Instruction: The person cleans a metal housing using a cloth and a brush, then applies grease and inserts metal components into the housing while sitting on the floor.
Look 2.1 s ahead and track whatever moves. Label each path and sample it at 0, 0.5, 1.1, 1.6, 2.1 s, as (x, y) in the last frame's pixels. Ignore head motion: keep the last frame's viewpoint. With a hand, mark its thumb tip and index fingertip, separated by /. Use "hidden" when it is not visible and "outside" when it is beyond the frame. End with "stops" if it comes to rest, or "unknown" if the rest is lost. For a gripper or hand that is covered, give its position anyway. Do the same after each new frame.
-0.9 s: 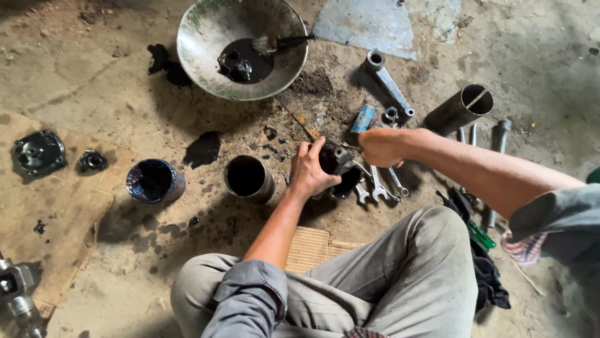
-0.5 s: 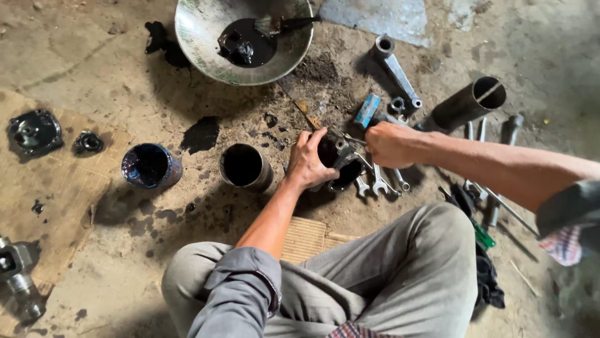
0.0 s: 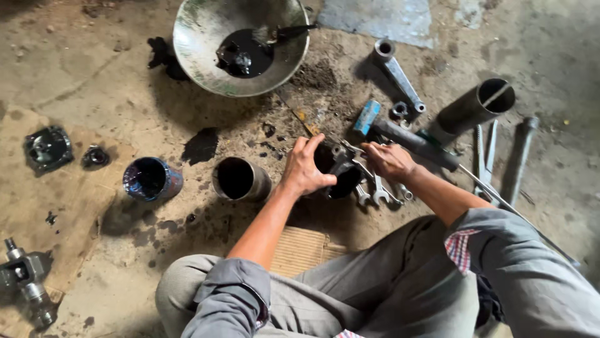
small silver wrench: (359, 150) (370, 147) (361, 144) (369, 151) (376, 139)
right hand: (370, 161)/(366, 148) (380, 157)/(376, 152) (376, 158)/(382, 158) (380, 162)/(381, 154) (388, 155)/(385, 149)

